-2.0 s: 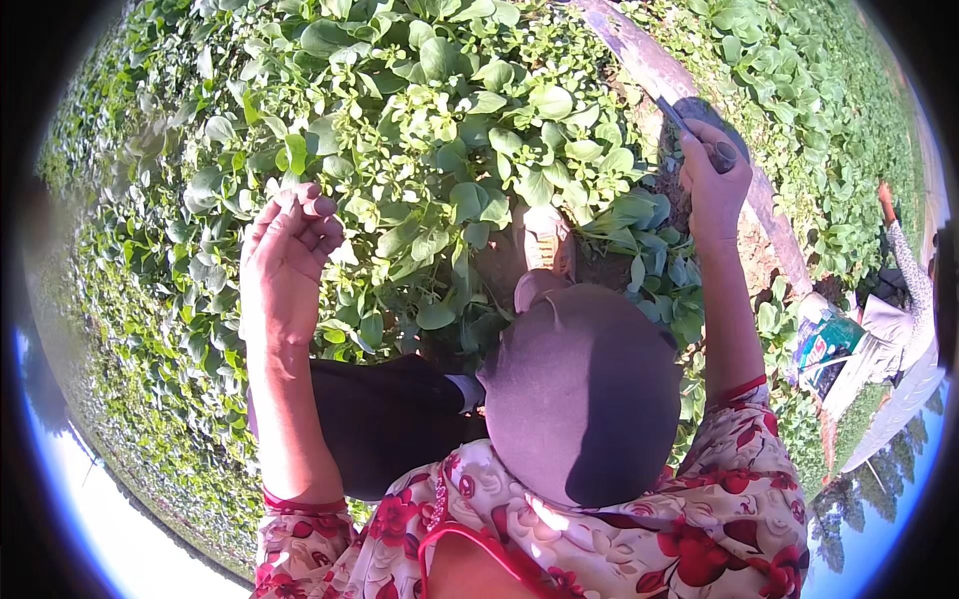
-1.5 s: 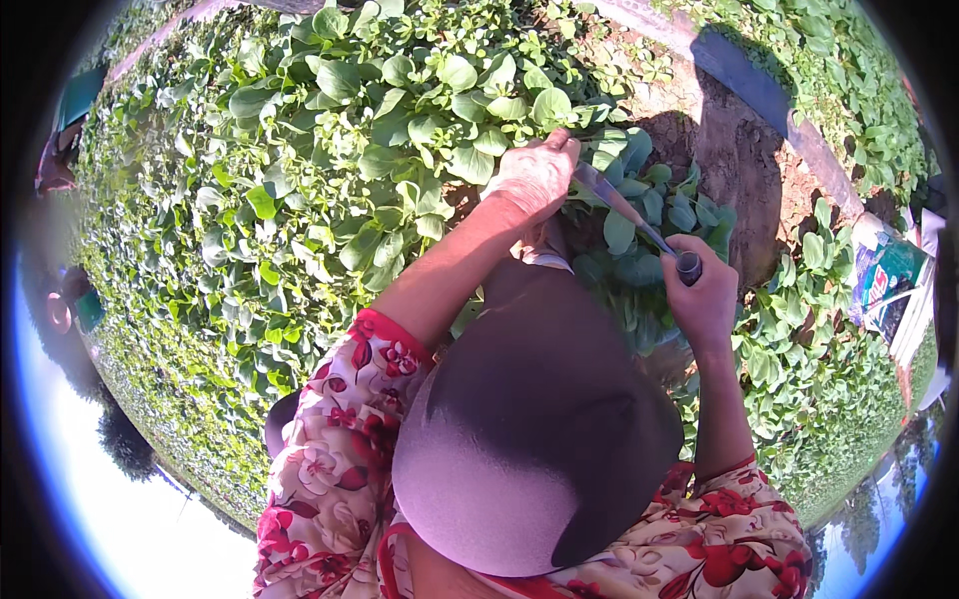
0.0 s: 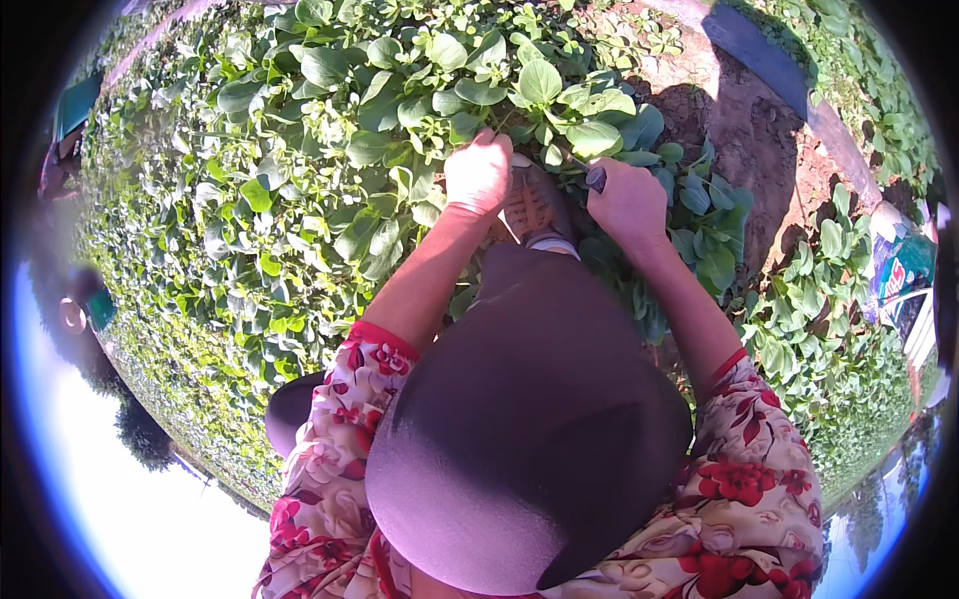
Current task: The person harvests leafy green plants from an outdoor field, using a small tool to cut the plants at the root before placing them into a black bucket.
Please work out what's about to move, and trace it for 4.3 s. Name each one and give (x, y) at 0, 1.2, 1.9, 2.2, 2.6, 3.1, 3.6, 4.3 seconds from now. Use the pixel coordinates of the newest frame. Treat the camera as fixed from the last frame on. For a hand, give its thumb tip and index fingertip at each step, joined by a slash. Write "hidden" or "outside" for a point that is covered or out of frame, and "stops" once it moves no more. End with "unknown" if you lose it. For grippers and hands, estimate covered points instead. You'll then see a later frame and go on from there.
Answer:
metal weeding knife: (584, 174) (571, 176) (564, 215) (563, 213) (554, 201) (566, 190) (621, 247) (599, 243)
left hand: (500, 158)/(501, 154) (495, 160)/(500, 127) (511, 134)/(503, 116) (521, 127)/(518, 111) (521, 133)/(516, 120) (496, 144)/(490, 129) (500, 164)/(498, 151) (537, 183)/(536, 175)
right hand: (599, 185)/(597, 173) (591, 210)/(585, 188) (571, 224)/(569, 189) (556, 222)/(559, 183) (551, 210)/(552, 179) (570, 204)/(562, 172) (638, 294)/(633, 253) (618, 275)/(610, 240)

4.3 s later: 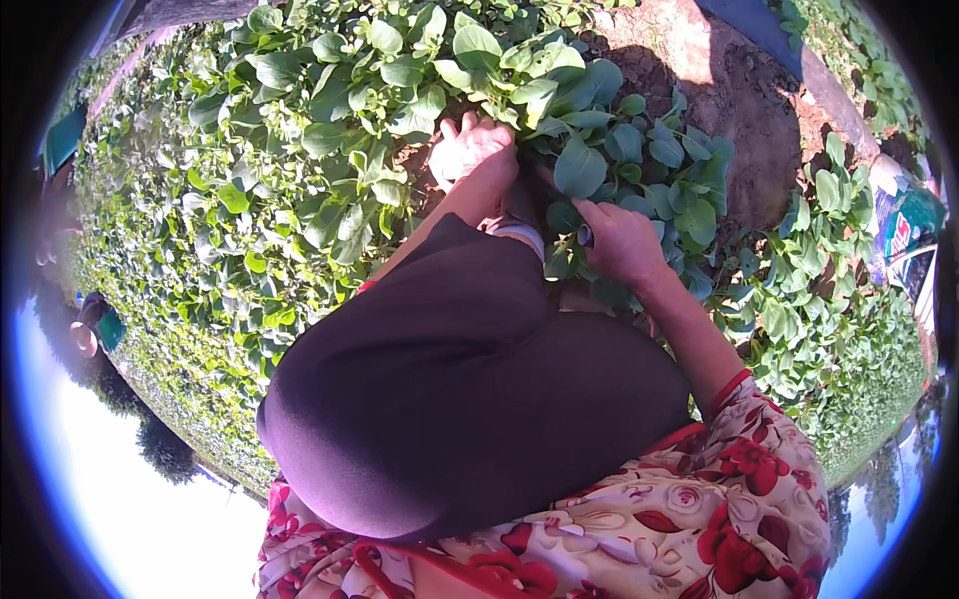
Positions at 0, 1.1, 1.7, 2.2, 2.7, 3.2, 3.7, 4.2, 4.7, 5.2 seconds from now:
metal weeding knife: (569, 205) (642, 80) (628, 97) (614, 71) (607, 56) (673, 66) (642, 37) (629, 25) (603, 34) (576, 23)
left hand: (502, 152)/(501, 144) outside (536, 128)/(542, 124) (584, 30)/(582, 22) outside (569, 9)/(582, 3) (602, 3)/outside (584, 3)/outside outside outside
right hand: (593, 237)/(580, 201) (652, 132)/(657, 99) (645, 138)/(651, 119) (610, 81)/(616, 62) (601, 58)/(605, 43) (677, 101)/(682, 83) (649, 66)/(652, 46) (634, 55)/(634, 33) (636, 71)/(629, 49) (580, 33)/(577, 13)

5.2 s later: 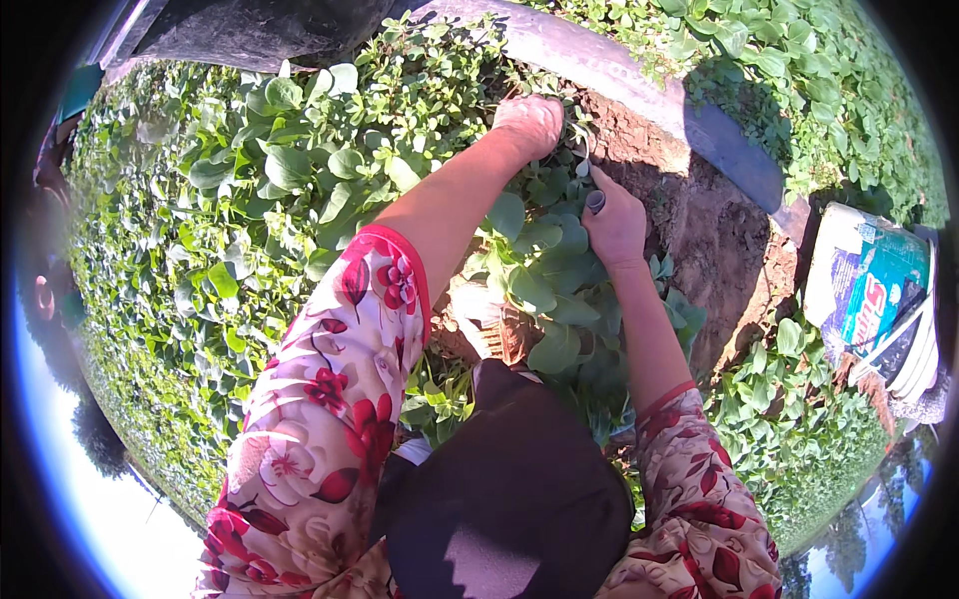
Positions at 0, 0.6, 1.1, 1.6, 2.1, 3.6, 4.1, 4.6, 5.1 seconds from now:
metal weeding knife: (590, 180) (607, 252) (612, 251) (569, 319) (589, 290) (596, 253) (511, 187) (557, 192) (536, 186)
large handful of leafy weeds: hidden (518, 76) (524, 131) (511, 138) (491, 161) (478, 123) (473, 124) (446, 121) (486, 116)
left hand: (546, 121)/(542, 121) (541, 95)/(517, 96) (527, 171)/(525, 159) (524, 167)/(499, 155) (502, 213)/(486, 181) (504, 176)/(474, 128) (480, 172)/(470, 148) (448, 136)/(432, 114) (463, 142)/(500, 107)
right hand: (591, 193)/(593, 169) (625, 292)/(629, 266) (616, 263)/(612, 240) (573, 327)/(573, 283) (597, 318)/(595, 282) (585, 250)/(579, 231) (514, 199)/(515, 191) (579, 231)/(577, 205) (550, 216)/(548, 190)

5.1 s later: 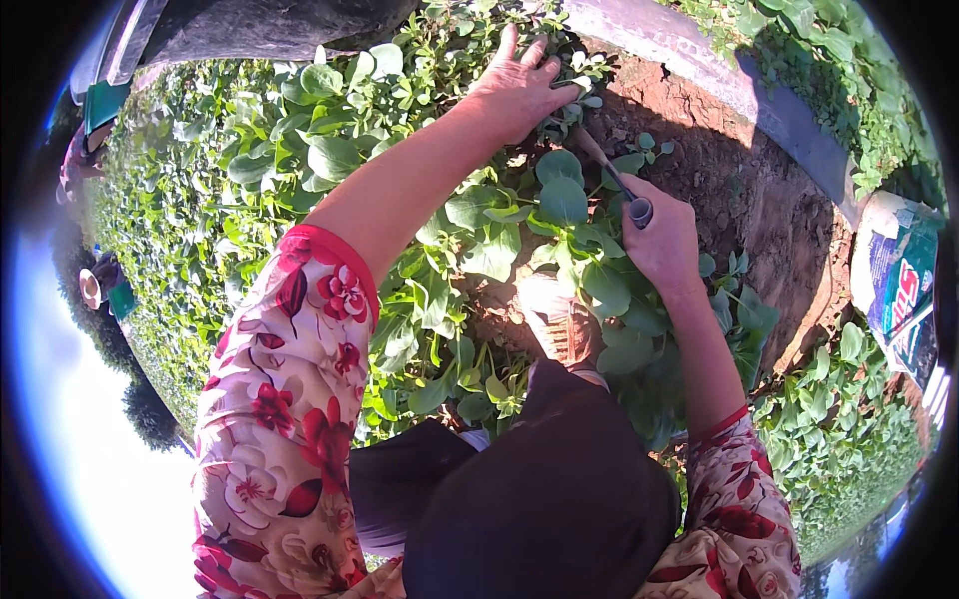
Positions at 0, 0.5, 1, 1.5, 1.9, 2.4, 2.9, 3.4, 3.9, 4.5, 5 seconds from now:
metal weeding knife: (611, 171) (567, 133) (608, 138) (567, 142) (580, 76) (571, 108) (586, 163) (596, 171) (519, 109) (547, 144) (575, 141)
large handful of leafy weeds: (551, 93) (516, 73) (501, 77) (523, 65) (503, 68) (519, 69) (494, 118) (491, 129) (470, 97) (456, 111) (426, 120)
left hand: (529, 121)/(567, 83) (505, 111)/(506, 79) (492, 116)/(495, 69) (502, 100)/(514, 58) (496, 108)/(502, 46) (500, 110)/(494, 61) (485, 151)/(481, 118) (475, 153)/(476, 123) (467, 134)/(446, 94) (468, 144)/(441, 112) (454, 143)/(444, 114)
right hand: (627, 204)/(624, 176) (560, 145)/(558, 117) (629, 185)/(629, 158) (588, 178)/(578, 146) (597, 110)/(596, 86) (591, 129)/(570, 105) (620, 201)/(604, 166) (627, 205)/(611, 172) (542, 127)/(528, 108) (560, 157)/(552, 141) (607, 173)/(597, 147)

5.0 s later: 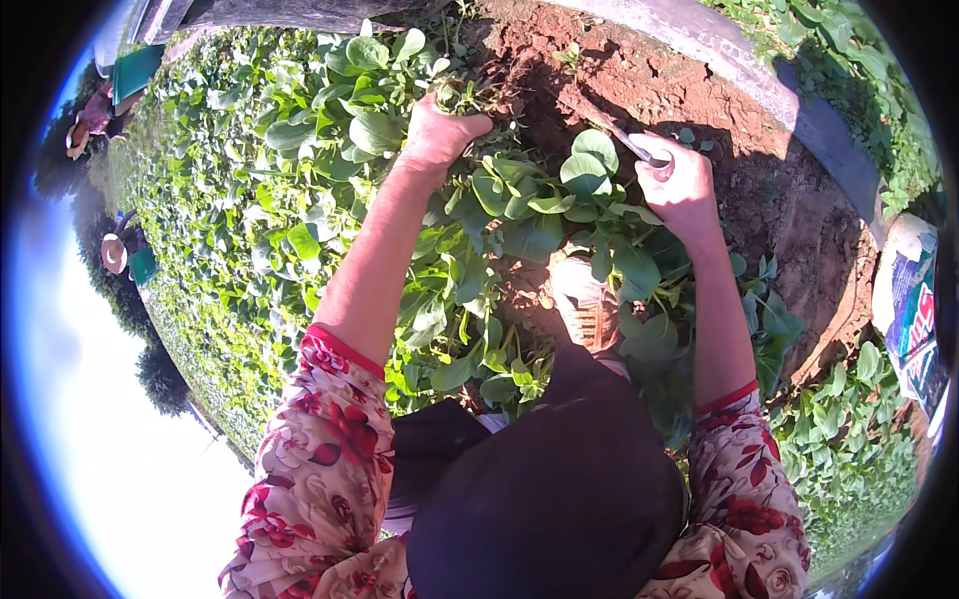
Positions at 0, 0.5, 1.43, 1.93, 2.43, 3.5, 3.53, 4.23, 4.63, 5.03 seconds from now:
metal weeding knife: (616, 132) (638, 143) (657, 144) (663, 174) (711, 207) (697, 204) (697, 203) (643, 229) (640, 213) (585, 199)
large handful of leafy weeds: (470, 99) (383, 21) hidden hidden hidden hidden hidden hidden hidden hidden
small bunch of weed sprigs: hidden hidden hidden hidden (606, 69) (651, 106) (635, 91) (529, 184) (532, 123) (517, 130)
left hand: (498, 123)/(489, 95) (444, 43)/(411, 9) (626, 3)/outside (568, 122)/(565, 89) (611, 103)/(597, 93) (648, 119)/(635, 114) (638, 111)/(626, 102) (546, 236)/(541, 199) (533, 148)/(525, 142) (516, 163)/(516, 161)
right hand: (645, 165)/(637, 139) (667, 174)/(664, 155) (683, 179)/(683, 157) (683, 200)/(676, 178) (737, 263)/(738, 232) (704, 224)/(706, 197) (703, 222)/(705, 193) (655, 238)/(645, 209) (660, 237)/(649, 206) (601, 207)/(589, 186)

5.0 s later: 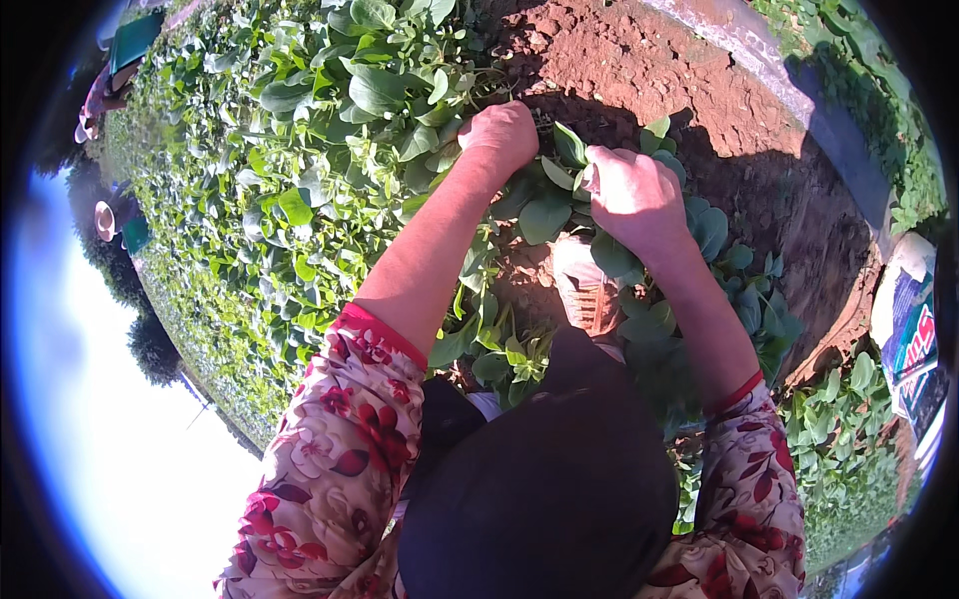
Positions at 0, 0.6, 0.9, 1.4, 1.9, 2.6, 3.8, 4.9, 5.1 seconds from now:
metal weeding knife: (589, 177) (586, 177) (626, 182) (571, 122) (585, 113) (511, 99) (510, 79) (545, 105) (493, 69)
small bunch of weed sprigs: (518, 102) (530, 116) (503, 30) (497, 65) (487, 55) (479, 51) (478, 50) (446, 67) (476, 65)
left hand: (515, 135)/(515, 134) (516, 133)/(513, 132) (487, 52)/(480, 41) (493, 93)/(483, 92) (468, 74)/(465, 65) (462, 66)/(458, 40) (451, 59)/(445, 48) (433, 80)/(428, 64) (456, 82)/(451, 64)
right hand: (606, 186)/(594, 164) (592, 189)/(585, 170) (636, 194)/(622, 159) (572, 121)/(572, 117) (601, 146)/(596, 117) (518, 98)/(526, 93) (530, 106)/(521, 84) (575, 140)/(562, 107) (508, 72)/(501, 58)

